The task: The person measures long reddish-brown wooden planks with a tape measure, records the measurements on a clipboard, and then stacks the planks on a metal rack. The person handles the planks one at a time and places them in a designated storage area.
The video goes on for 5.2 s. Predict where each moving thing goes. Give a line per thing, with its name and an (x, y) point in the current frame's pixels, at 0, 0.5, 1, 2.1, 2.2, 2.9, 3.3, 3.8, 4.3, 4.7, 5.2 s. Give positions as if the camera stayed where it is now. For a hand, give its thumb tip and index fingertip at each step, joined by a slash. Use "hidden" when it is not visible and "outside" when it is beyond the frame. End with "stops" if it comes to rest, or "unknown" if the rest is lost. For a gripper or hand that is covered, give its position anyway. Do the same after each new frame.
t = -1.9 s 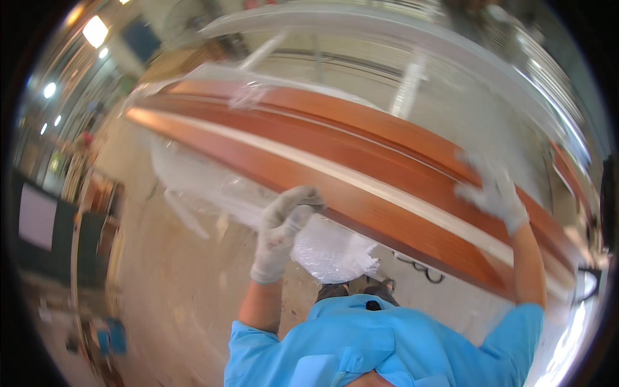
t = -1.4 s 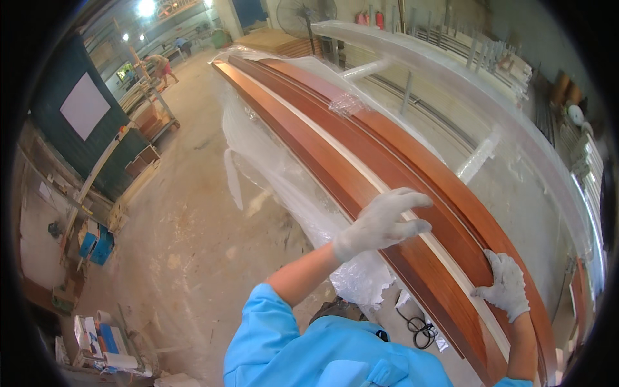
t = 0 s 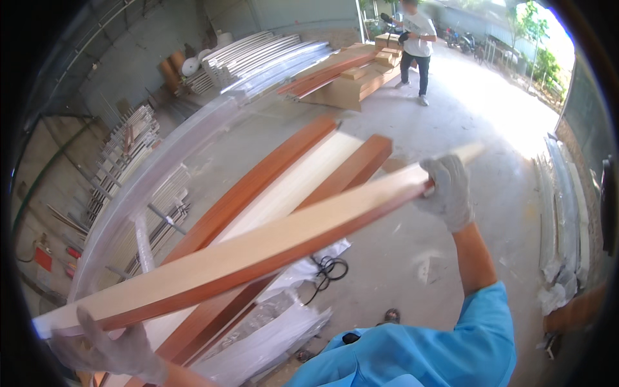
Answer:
narrow reddish-brown plank: (266, 252) (367, 186) (423, 66) (322, 57) (322, 58) (311, 72) (313, 71) (309, 71) (309, 72) (310, 73) (305, 84)
left hand: (104, 300)/(72, 306) (390, 112)/(356, 103) (438, 51)/(405, 38) (318, 135)/(305, 135) (316, 134)/(303, 135) (280, 109)/(273, 110) (271, 104)/(265, 105) (247, 108)/(243, 109) (249, 110)/(246, 111) (255, 100)/(256, 104) (282, 94)/(278, 96)
right hand: (417, 188)/(422, 162) (448, 193)/(453, 173) (423, 92)/(432, 74) (320, 51)/(324, 50) (319, 52)/(323, 51) (302, 69)/(308, 73) (308, 69)/(314, 76) (309, 71)/(315, 76) (311, 70)/(317, 76) (316, 73)/(323, 78) (313, 81)/(315, 83)

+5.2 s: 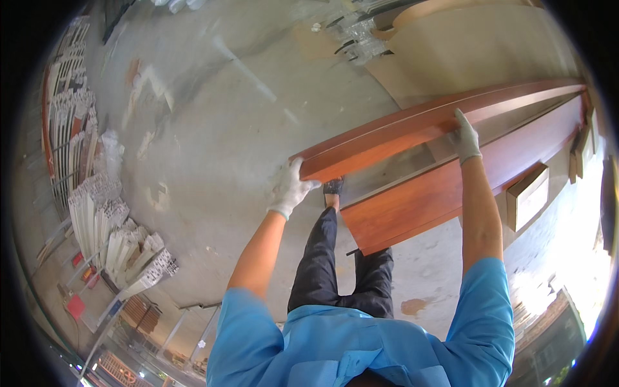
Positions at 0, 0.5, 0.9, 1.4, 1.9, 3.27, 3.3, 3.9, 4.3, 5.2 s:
narrow reddish-brown plank: (426, 124) (432, 135) (454, 140) (450, 124) (431, 121) hidden hidden hidden hidden hidden
left hand: (318, 182)/(301, 158) (332, 190)/(317, 168) (335, 206)/(320, 182) (330, 182)/(313, 160) (331, 194)/(315, 176) outside outside outside outside outside
right hand: (455, 111)/(455, 114) (442, 134)/(440, 135) (440, 133)/(445, 138) (435, 114)/(438, 124) (430, 166)/(432, 157) (337, 359)/(331, 356) (337, 360)/(331, 357) outside outside outside

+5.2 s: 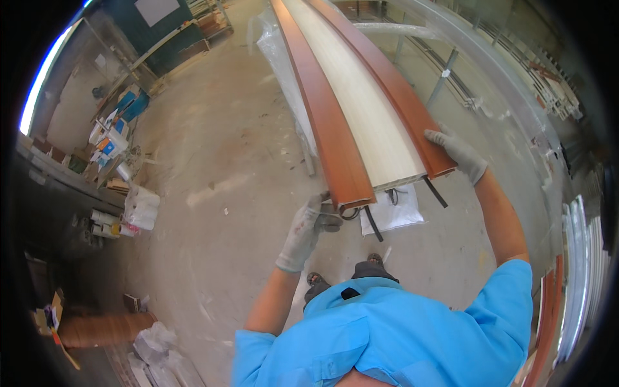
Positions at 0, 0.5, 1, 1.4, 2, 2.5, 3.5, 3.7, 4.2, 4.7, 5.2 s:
yellow and black tape measure: hidden hidden hidden hidden (101, 130) (101, 130) (102, 132) (104, 134) (100, 114) (109, 109) (110, 107)
left hand: (312, 199)/(333, 199) (334, 183)/(345, 193) (258, 177)/(265, 181) (201, 157)/(208, 159) (166, 160)/(170, 163) (139, 135)/(142, 137) (115, 116)/(114, 120) (116, 117)/(115, 121) (114, 114)/(114, 118) (113, 107)/(111, 114) (115, 107)/(113, 113)
right hand: (426, 132)/(425, 124) (430, 137)/(436, 128) (405, 56)/(403, 49) (255, 81)/(255, 76) (175, 96)/(176, 94) (162, 88)/(164, 86) (107, 130)/(100, 137) (108, 132)/(101, 140) (98, 112)/(100, 123) (110, 104)/(110, 117) (112, 102)/(111, 116)

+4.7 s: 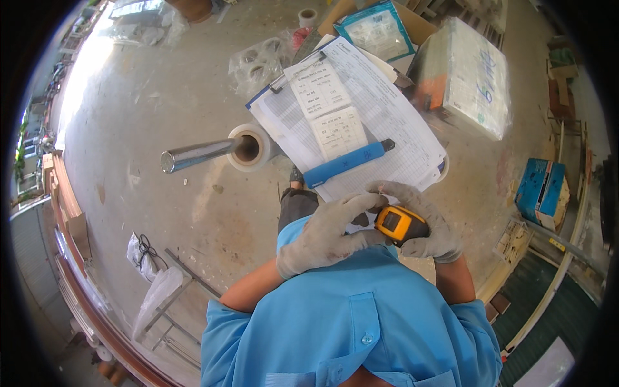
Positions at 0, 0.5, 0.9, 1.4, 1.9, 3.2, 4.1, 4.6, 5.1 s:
yellow and black tape measure: (400, 225) (406, 234) (409, 246) (428, 239) (456, 242) (390, 291) (131, 322) (161, 365) outside
left hand: (380, 242)/(383, 202) (382, 243)/(388, 209) (386, 245)/(399, 215) (364, 236)/(359, 223) (252, 207)/(255, 196) (188, 246)/(197, 237) outside/(210, 385) outside outside
right hand: (404, 255)/(382, 184) (407, 269)/(386, 190) (409, 279)/(383, 213) (424, 267)/(402, 208) (445, 261)/(436, 217) (402, 274)/(386, 243) (136, 293)/(134, 292) (160, 353)/(160, 357) outside

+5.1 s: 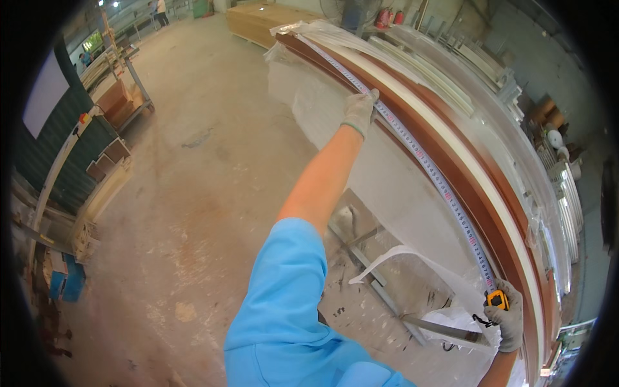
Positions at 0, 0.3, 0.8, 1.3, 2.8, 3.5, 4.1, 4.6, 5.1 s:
yellow and black tape measure: (496, 301) (507, 247) (501, 208) (508, 230) outside outside (529, 386) outside (542, 361)
left hand: (377, 90)/(374, 102) (366, 73)/(362, 82) (355, 65)/(351, 73) (334, 89)/(337, 98) outside/(531, 383) (532, 364)/(532, 362) (530, 364)/(531, 362) (530, 368)/(534, 364) (532, 352)/(527, 340)
right hand: (487, 314)/(494, 286) (498, 259)/(502, 235) (495, 219)/(495, 197) (503, 238)/(499, 220) outside/(534, 382) outside/(529, 386) outside/(528, 384) outside/(533, 386) (540, 368)/(540, 357)

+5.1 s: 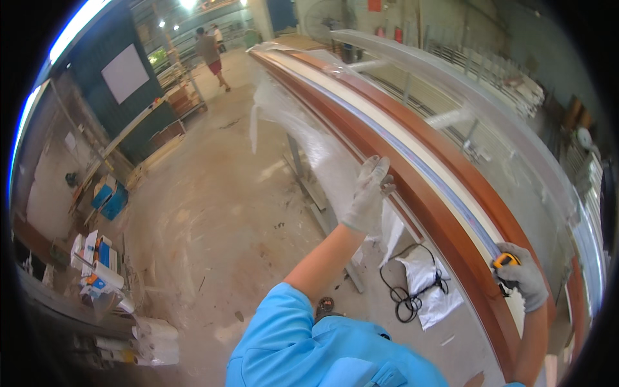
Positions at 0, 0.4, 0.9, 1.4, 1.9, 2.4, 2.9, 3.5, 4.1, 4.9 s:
yellow and black tape measure: (506, 264) (414, 182) (471, 286) (358, 288) (227, 256) (156, 221) (86, 241) (87, 266) hidden hidden
left hand: (383, 160)/(379, 157) (345, 103)/(352, 106) (358, 122)/(370, 124) (276, 198)/(291, 193) (203, 254)/(214, 249) (166, 294)/(171, 292) (143, 294)/(147, 294) (138, 300)/(142, 300) (163, 241)/(170, 244) (340, 144)/(350, 153)
right hand: (500, 274)/(496, 251) (406, 174)/(401, 167) (468, 299)/(464, 272) (356, 295)/(356, 269) (214, 262)/(212, 245) (150, 216)/(153, 223) (87, 249)/(87, 243) (90, 263)/(84, 256) (227, 265)/(237, 259) (425, 230)/(448, 203)

